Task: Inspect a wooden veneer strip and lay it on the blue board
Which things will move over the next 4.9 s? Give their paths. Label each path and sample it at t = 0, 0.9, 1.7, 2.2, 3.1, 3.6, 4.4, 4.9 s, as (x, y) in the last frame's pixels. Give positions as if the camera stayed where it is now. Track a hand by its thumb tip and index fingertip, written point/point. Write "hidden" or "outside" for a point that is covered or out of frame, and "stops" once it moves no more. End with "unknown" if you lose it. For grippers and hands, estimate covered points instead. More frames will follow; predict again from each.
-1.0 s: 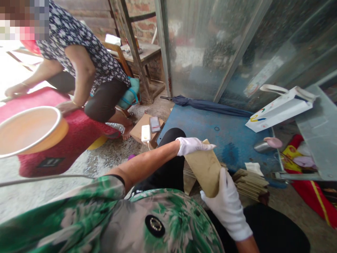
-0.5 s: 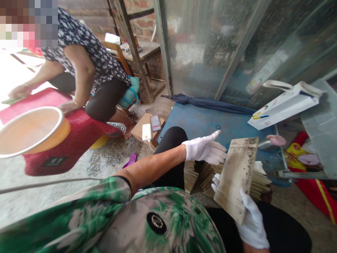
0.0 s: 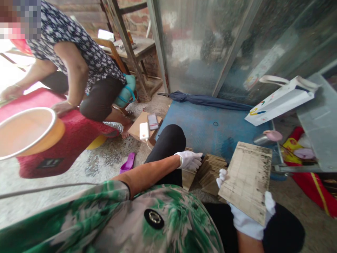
pale wooden veneer strip: (246, 181) (246, 180) (246, 183) (245, 184) (243, 182) (242, 182) (239, 179) (231, 177)
left hand: (202, 153)/(202, 161) (193, 139)/(193, 145) (197, 141)/(195, 147) (198, 142)/(195, 148) (199, 144)/(196, 149) (198, 147)/(196, 151) (200, 151)/(195, 154) (206, 162)/(199, 164)
right hand: (265, 192)/(240, 168) (266, 189)/(236, 168) (265, 189)/(237, 166) (266, 191)/(234, 167) (264, 188)/(233, 167) (261, 188)/(231, 167) (258, 182)/(230, 167) (231, 177)/(223, 174)

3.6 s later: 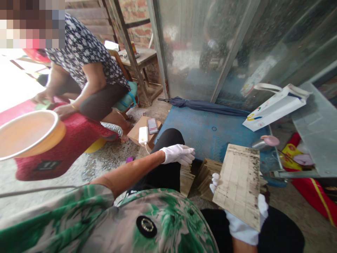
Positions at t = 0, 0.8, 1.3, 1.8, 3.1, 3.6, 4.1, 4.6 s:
pale wooden veneer strip: (239, 185) (235, 182) (229, 181) hidden (230, 146) stops
left hand: (196, 150)/(194, 155) (198, 154)/(193, 159) (204, 167)/(198, 169) (226, 136)/(218, 136) (216, 141)/(209, 140) (217, 142)/(209, 141) (216, 141)/(209, 139) (221, 146)/(214, 144)
right hand: (260, 193)/(229, 172) (256, 187)/(228, 172) (229, 182)/(221, 179) unknown

